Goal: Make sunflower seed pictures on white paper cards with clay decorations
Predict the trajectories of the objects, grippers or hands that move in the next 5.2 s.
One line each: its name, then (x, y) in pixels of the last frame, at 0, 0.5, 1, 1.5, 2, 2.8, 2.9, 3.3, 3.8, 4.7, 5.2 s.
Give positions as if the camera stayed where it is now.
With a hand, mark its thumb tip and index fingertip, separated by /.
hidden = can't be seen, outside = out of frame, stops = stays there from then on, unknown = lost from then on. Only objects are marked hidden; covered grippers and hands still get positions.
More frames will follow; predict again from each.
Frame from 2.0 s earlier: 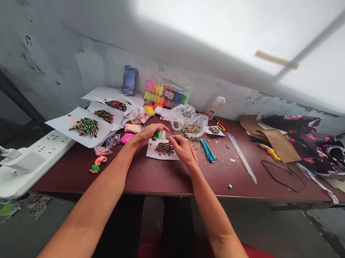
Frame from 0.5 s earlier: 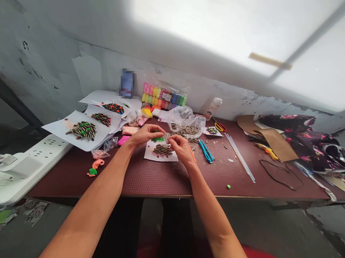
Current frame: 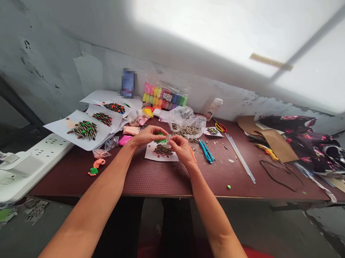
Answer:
small clear bag of green clay: (162, 139) (162, 137) (163, 137) (163, 138) (163, 138) (159, 133) (159, 133) (158, 132) (157, 132) stops
left hand: (167, 138)/(168, 137) (166, 138)/(167, 134) (166, 139)/(168, 135) (166, 140)/(169, 132) (168, 141)/(169, 136) (162, 132)/(162, 128) (162, 132)/(162, 128) (161, 132)/(161, 127) stops
right hand: (168, 140)/(169, 142) (168, 140)/(167, 138) (167, 140)/(166, 139) (167, 142)/(165, 142) (168, 141)/(166, 143) (173, 136)/(172, 136) (174, 135)/(174, 138) (173, 135)/(176, 139) (171, 141)/(171, 140) (171, 145)/(170, 144) (168, 145)/(170, 148)

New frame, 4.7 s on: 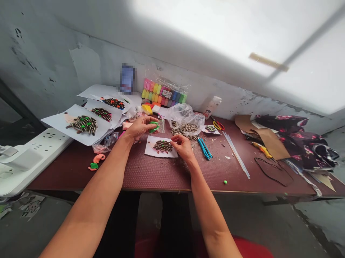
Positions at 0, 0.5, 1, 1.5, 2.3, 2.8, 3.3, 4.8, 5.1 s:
small clear bag of green clay: (156, 127) (156, 127) (157, 127) (157, 127) (157, 127) (156, 128) (157, 128) (163, 134) (163, 134)
left hand: (159, 126)/(158, 122) (160, 127)/(158, 123) (159, 127)/(159, 123) (159, 127)/(159, 123) (160, 127)/(159, 123) (160, 127)/(160, 123) (160, 127)/(159, 123) (167, 135)/(166, 132) (166, 137)/(168, 133)
right hand: (171, 142)/(169, 141) (168, 142)/(169, 145) (168, 142)/(168, 144) (167, 142)/(167, 144) (168, 141)/(166, 143) (169, 142)/(167, 143) (168, 142)/(166, 143) (169, 138)/(174, 136) (174, 134)/(175, 134)

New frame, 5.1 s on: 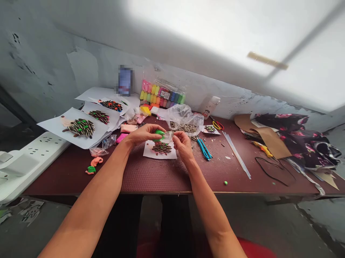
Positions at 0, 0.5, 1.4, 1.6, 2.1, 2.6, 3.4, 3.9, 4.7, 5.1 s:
right hand: (172, 135)/(174, 135) (171, 137)/(175, 137) (167, 139)/(167, 139) (165, 140)/(164, 138) (165, 139)/(165, 139) (168, 139)/(168, 140) (165, 141)/(161, 139) (164, 142)/(161, 140) (165, 140)/(162, 134) (167, 139)/(164, 136)

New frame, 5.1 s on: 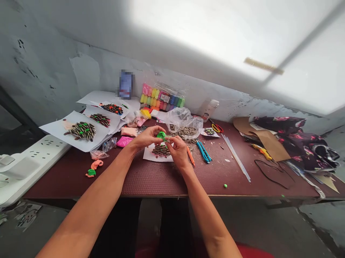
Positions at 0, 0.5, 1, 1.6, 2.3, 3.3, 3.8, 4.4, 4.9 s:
small clear bag of green clay: (162, 136) (163, 137) (162, 137) (163, 136) (153, 128) (153, 129) (154, 131) (150, 135) (150, 133)
left hand: (164, 142)/(165, 134) (165, 143)/(166, 135) (170, 141)/(165, 135) (171, 141)/(166, 134) (157, 127)/(155, 122) (159, 127)/(155, 126) (160, 126)/(155, 126) (154, 131)/(150, 130) (151, 129)/(148, 127)
right hand: (167, 142)/(164, 138) (167, 141)/(166, 142) (166, 141)/(164, 141) (169, 141)/(166, 141) (181, 136)/(178, 132) (177, 136)/(177, 139) (176, 136)/(176, 141) (175, 137)/(174, 138) (177, 140)/(175, 145)

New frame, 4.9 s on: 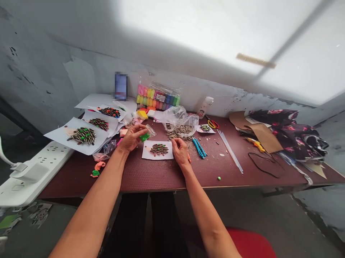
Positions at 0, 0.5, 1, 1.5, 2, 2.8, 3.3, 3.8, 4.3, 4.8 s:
small clear bag of green clay: (147, 134) (146, 134) (146, 135) (145, 135) (146, 135) (146, 135) (147, 135) (150, 140) (155, 140) (151, 139)
left hand: (148, 130)/(145, 128) (147, 130)/(145, 129) (147, 130)/(145, 128) (147, 130)/(144, 128) (147, 130)/(145, 129) (147, 130)/(145, 129) (148, 131)/(146, 129) (154, 136)/(151, 135) (155, 137)/(154, 134) (154, 135)/(151, 135)
right hand: (172, 139)/(171, 143) (172, 143)/(169, 144) (169, 147)/(169, 148) (168, 149)/(166, 148) (165, 150)/(164, 150) (165, 149)/(163, 150) (167, 150)/(162, 149) (169, 144)/(167, 148) (162, 134)/(163, 140) (158, 133)/(160, 140)

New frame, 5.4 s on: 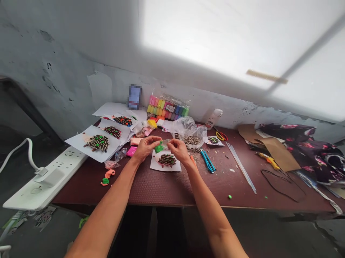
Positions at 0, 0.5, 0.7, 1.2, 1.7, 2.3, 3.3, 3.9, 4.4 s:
small clear bag of green clay: (160, 147) (166, 139) stops
left hand: (162, 142)/(160, 139) (154, 144)/(156, 143) (153, 145)/(157, 144) (153, 147)/(156, 146) (153, 147)/(157, 148) (154, 146)/(157, 148) (154, 147)/(157, 148) stops
right hand: (167, 144)/(168, 148) (172, 135)/(172, 135) (178, 142)/(176, 143) (180, 148)/(178, 150) (178, 148)/(176, 151) (173, 143)/(169, 142) (174, 139)/(169, 135) (181, 148)/(177, 151) (183, 148)/(179, 149)

